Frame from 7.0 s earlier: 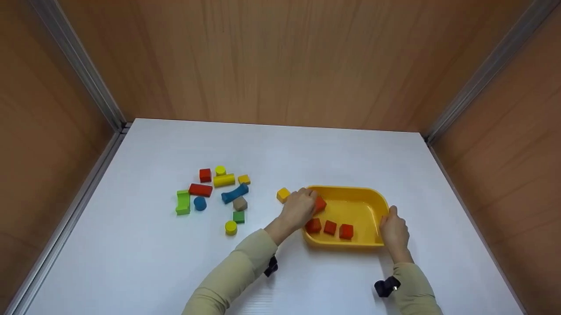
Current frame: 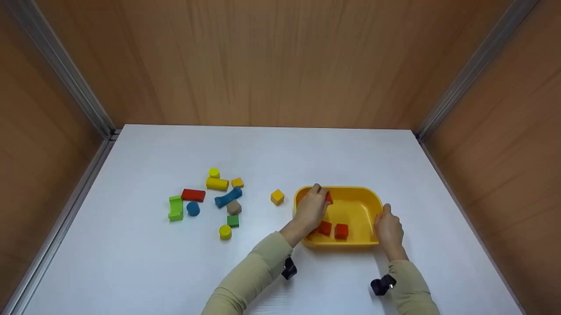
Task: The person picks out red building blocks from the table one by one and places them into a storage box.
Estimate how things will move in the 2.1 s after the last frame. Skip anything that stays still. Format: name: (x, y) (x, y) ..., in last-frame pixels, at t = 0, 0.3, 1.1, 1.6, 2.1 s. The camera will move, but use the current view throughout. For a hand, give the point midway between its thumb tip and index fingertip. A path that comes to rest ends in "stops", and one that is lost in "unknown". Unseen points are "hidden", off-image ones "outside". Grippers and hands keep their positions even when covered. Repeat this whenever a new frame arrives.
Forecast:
left hand: (326, 198) (329, 202) (330, 210) stops

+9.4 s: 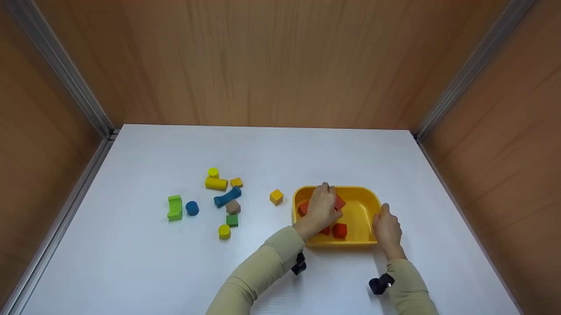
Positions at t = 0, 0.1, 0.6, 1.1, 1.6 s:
long red rectangular block: (337, 202) (341, 205) (351, 210) hidden hidden
left hand: (333, 203) (336, 206) (344, 210) (346, 217) (344, 219)

